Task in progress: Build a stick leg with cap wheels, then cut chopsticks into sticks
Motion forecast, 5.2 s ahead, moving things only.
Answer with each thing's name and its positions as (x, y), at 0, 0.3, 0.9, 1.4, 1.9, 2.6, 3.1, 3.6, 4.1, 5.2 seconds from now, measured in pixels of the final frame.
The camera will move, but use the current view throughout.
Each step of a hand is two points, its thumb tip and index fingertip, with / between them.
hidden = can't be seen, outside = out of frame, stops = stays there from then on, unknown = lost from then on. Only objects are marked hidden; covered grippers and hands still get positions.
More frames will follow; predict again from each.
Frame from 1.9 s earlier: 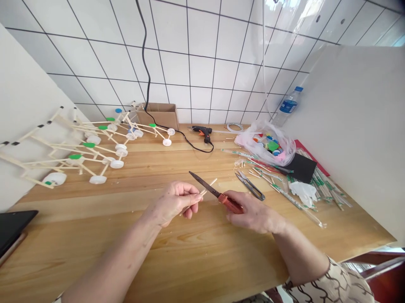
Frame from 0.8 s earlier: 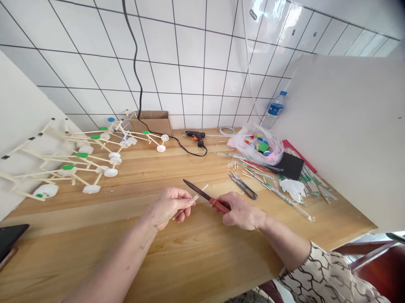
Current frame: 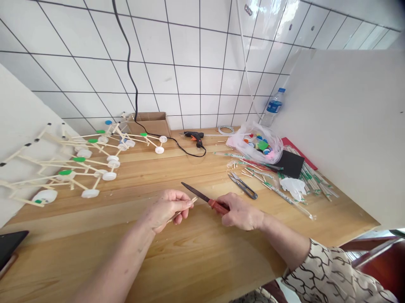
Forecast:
red-handled long-nose pliers: (211, 202) (216, 190) (220, 189) (217, 187) stops
pair of short wooden sticks: (187, 207) (187, 203) (190, 199) (204, 206) (208, 210) (210, 199) (209, 202) (210, 196) (210, 198) (208, 207)
left hand: (195, 205)/(191, 210) (197, 200)/(193, 205) (199, 193)/(196, 200) (208, 205)/(206, 216) (212, 211)/(210, 222) (204, 202)/(202, 213) (201, 204)/(199, 215) (205, 205)/(202, 204) (203, 201)/(201, 206) (204, 207)/(207, 213)
right hand: (226, 223)/(227, 215) (223, 209)/(222, 206) (219, 202)/(222, 192) (212, 203)/(214, 201) (214, 205)/(217, 212) (221, 191)/(222, 196) (217, 199)/(215, 204) (219, 193)/(221, 204) (219, 194)/(220, 205) (214, 205)/(212, 211)

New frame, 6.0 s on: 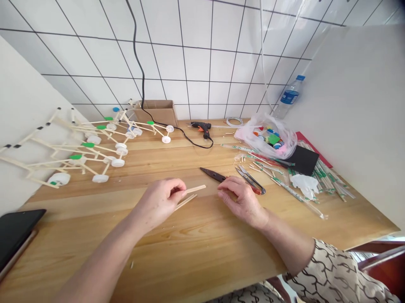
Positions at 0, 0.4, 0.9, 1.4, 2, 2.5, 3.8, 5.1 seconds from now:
pair of short wooden sticks: (193, 190) (182, 199) (182, 200) (198, 205) (192, 207) (194, 207) stops
pair of short wooden sticks: (184, 203) (184, 203) (184, 203) (200, 205) (196, 208) stops
left hand: (186, 193)/(186, 200) (174, 200)/(174, 208) (178, 206)/(178, 207) (193, 210)/(192, 214) (181, 221)/(198, 207) (186, 219)/(195, 216) (185, 222)/(193, 213) (188, 221)/(193, 214)
right hand: (220, 193)/(217, 192) (215, 199)/(214, 203) (211, 204)/(211, 208) (212, 206)/(212, 209) (210, 200)/(208, 197) (209, 201)/(207, 199) (214, 200)/(205, 196) (214, 199)/(206, 196)

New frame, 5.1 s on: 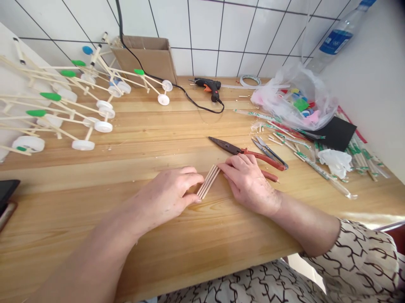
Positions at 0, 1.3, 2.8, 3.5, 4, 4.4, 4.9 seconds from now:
left hand: (198, 196)/(203, 188) (198, 197)/(204, 189) (200, 199)/(200, 191) (205, 201)/(198, 194) stops
right hand: (228, 174)/(218, 170) (220, 175)/(219, 170) (222, 175)/(220, 173) (224, 174)/(220, 172) (224, 173)/(219, 172) (229, 172)/(219, 169) (228, 173)/(218, 169)

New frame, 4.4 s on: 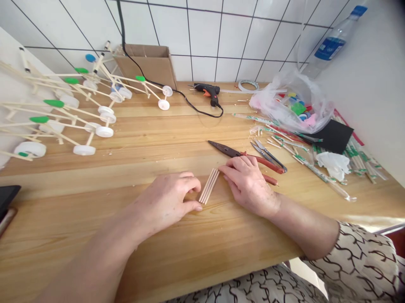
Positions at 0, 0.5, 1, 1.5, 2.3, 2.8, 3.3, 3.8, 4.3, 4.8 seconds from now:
left hand: (200, 204)/(196, 198) (202, 204)/(198, 199) (203, 204)/(199, 200) (199, 182)/(195, 188) (194, 175)/(196, 180) (194, 175)/(195, 179) (194, 175)/(195, 179) (190, 171)/(190, 176) (189, 170)/(188, 175) (190, 172)/(192, 178)
right hand: (228, 175)/(218, 173) (228, 177)/(217, 173) (228, 176)/(219, 175) (249, 156)/(237, 154) (284, 133)/(278, 131) (286, 130)/(281, 130) (295, 123)/(287, 125) (286, 127)/(279, 130) (287, 139)/(283, 140) (293, 139)/(287, 139)

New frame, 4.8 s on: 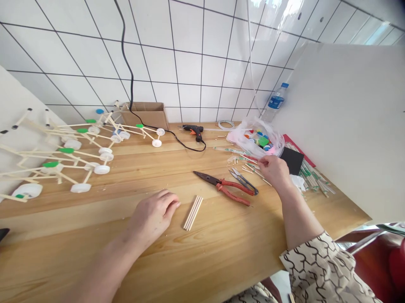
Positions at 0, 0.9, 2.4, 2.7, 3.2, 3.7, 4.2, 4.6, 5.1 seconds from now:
single wooden chopstick piece: hidden hidden (193, 220) (192, 214) (192, 214) (195, 208) (200, 194) (199, 200) (197, 201)
left hand: (176, 200)/(178, 206) (178, 201)/(180, 207) (199, 215)/(195, 224) (198, 213)/(194, 222) (196, 211)/(192, 223) (196, 208)/(195, 221) (184, 198)/(181, 207) (182, 196)/(181, 205) (187, 199)/(187, 197)
right hand: (260, 165)/(257, 165) (255, 158)/(251, 157) (199, 204)/(201, 208) (201, 202)/(201, 204) (201, 199)/(203, 206) (205, 193)/(208, 201) (209, 189)/(210, 194) (203, 204)/(201, 211) (201, 206)/(199, 213)

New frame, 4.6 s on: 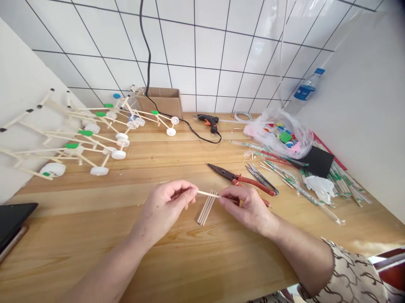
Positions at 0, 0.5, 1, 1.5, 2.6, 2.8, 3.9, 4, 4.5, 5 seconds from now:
single wooden chopstick piece: (216, 196) (214, 196) (199, 210) (187, 201) (206, 208) (206, 210) (209, 207) (208, 208) (206, 198) (205, 197)
metal thread snips: (262, 178) (262, 178) (262, 178) (261, 178) (223, 199) (223, 200) (224, 201) (224, 201) (266, 163) (269, 169)
left hand: (198, 190)/(197, 199) (204, 194)/(203, 191) (201, 190)/(195, 199) (196, 182)/(197, 193) (209, 196)/(211, 206) (212, 199)/(215, 209) (213, 203)/(217, 211) (214, 202)/(217, 210) (209, 197)/(209, 203) (207, 198)/(207, 201)
right hand: (220, 201)/(217, 208) (218, 202)/(215, 209) (252, 171)/(251, 175) (260, 178)/(265, 181) (220, 205)/(222, 211) (219, 207)/(221, 213) (219, 206)/(218, 218) (219, 205)/(219, 218) (260, 163)/(259, 167) unknown

